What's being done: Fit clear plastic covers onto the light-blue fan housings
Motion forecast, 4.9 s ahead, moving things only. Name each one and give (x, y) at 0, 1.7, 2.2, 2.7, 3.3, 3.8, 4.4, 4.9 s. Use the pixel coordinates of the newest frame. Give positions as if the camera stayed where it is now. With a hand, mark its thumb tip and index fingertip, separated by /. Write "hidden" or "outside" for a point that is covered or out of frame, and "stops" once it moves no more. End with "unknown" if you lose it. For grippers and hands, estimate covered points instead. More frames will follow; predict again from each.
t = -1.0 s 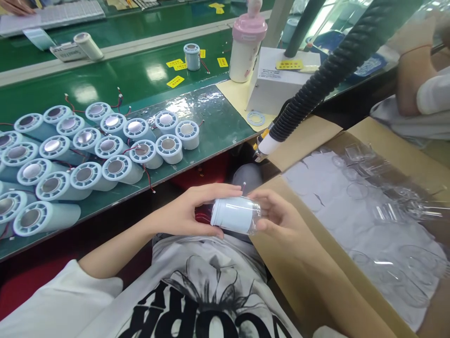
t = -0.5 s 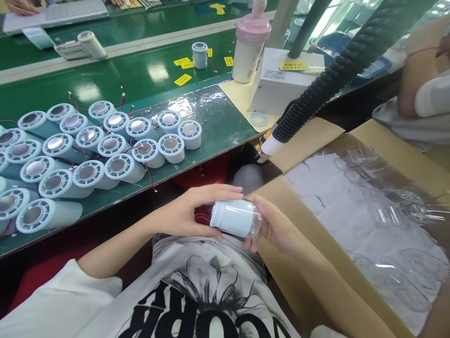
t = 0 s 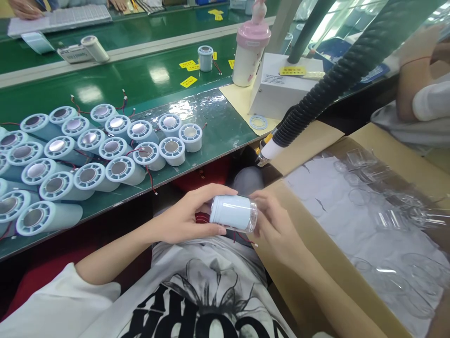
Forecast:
light-blue fan housing: (231, 212) (207, 55) stops
clear plastic cover: (240, 214) (207, 59) stops
light-blue fan housing: (191, 137) (186, 128) (214, 213) (221, 206) (229, 207) (230, 216) (232, 215) (235, 216)
clear plastic cover: hidden hidden (235, 188) (231, 208) (238, 208) (240, 216) (241, 216) (244, 218)
left hand: (226, 234)/(238, 195) (204, 145)/(188, 134) (223, 205)/(228, 204) (230, 227)/(232, 191) (230, 223)/(235, 190) (226, 241)/(240, 193) stops

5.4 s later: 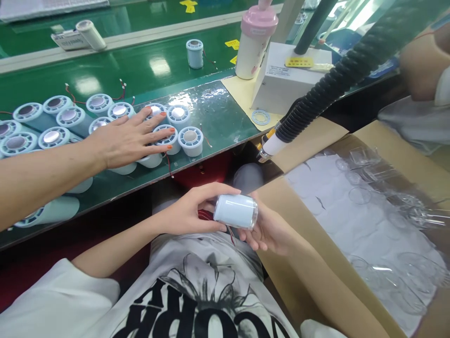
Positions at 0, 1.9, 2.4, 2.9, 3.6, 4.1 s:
light-blue fan housing: (234, 210) hidden (184, 26) stops
clear plastic cover: (242, 212) hidden (181, 29) stops
light-blue fan housing: (191, 141) (191, 141) (257, 105) (218, 161) (235, 199) (249, 197)
clear plastic cover: hidden hidden (379, 183) (287, 203) (248, 204) (259, 198)

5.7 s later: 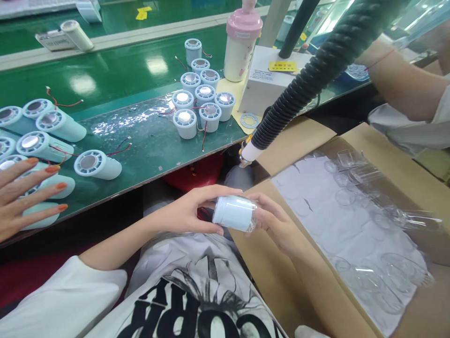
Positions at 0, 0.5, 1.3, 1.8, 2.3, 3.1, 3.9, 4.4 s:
light-blue fan housing: (233, 213) (227, 177) (227, 201) (228, 207) (227, 213) stops
clear plastic cover: (243, 215) (235, 180) (249, 206) (250, 208) (241, 217) (238, 219) (236, 215) (235, 216)
left hand: (223, 238)/(243, 192) (227, 175)/(227, 157) (224, 216)/(239, 196) (219, 222)/(233, 213) (215, 236)/(225, 181) (212, 242)/(235, 196) (218, 236)/(233, 193) (215, 237)/(233, 190)
right hand: (251, 206)/(243, 203) (241, 183)/(242, 172) (260, 201)/(254, 192) (263, 202)/(251, 193) (243, 233)/(243, 200) (246, 205)/(240, 209) (251, 205)/(230, 213) (239, 230)/(231, 202)

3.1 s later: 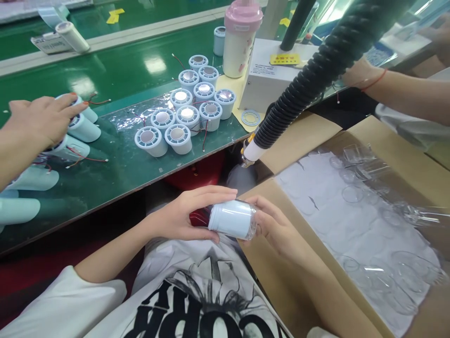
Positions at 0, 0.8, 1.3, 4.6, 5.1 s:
light-blue fan housing: (230, 219) (230, 214) (231, 216) (188, 29) (188, 29)
clear plastic cover: (241, 221) (240, 216) (238, 217) (188, 33) (188, 33)
light-blue fan housing: hidden hidden hidden (172, 172) (205, 217)
left hand: (215, 245)/(238, 198) (221, 240)/(236, 195) (218, 241)/(235, 192) (168, 154)/(180, 154) (224, 195)/(221, 210)
right hand: (250, 207)/(243, 211) (254, 206)/(233, 214) (243, 233)/(234, 204) unknown

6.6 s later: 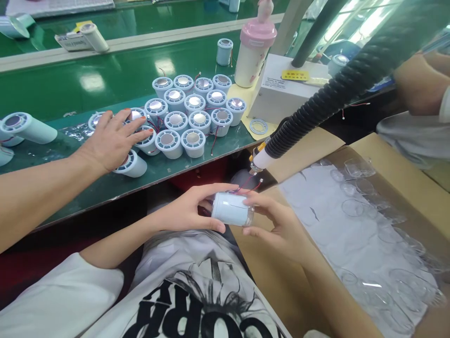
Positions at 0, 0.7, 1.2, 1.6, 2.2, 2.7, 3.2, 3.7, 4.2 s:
light-blue fan housing: (230, 208) (245, 186) (244, 173) (243, 184) (246, 177) (239, 206) (237, 219) (236, 221) (235, 221)
clear plastic cover: (240, 211) (253, 191) (252, 179) (254, 189) (253, 182) (250, 210) (252, 222) (248, 224) (246, 224)
left hand: (227, 231)/(240, 188) (238, 197)/(243, 166) (237, 179)/(240, 159) (234, 196)/(237, 170) (246, 178)/(240, 165) (225, 228)/(245, 187) (222, 242)/(248, 198) (221, 242)/(249, 203) (219, 244)/(249, 204)
right hand: (243, 229)/(242, 204) (252, 203)/(255, 185) (246, 190)/(252, 175) (248, 205)/(255, 184) (248, 194)/(254, 181) (248, 229)/(254, 206) (253, 237)/(252, 208) (259, 215)/(249, 211) (255, 198)/(236, 229)

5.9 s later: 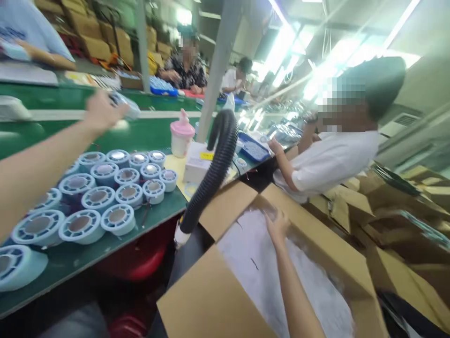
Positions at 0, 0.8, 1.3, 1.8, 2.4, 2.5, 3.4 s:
light-blue fan housing: (157, 158) (158, 150) (119, 270) (127, 289) (137, 308) (138, 306) (155, 295)
clear plastic cover: hidden hidden (169, 303) (171, 307) (177, 292) (175, 293) (161, 297)

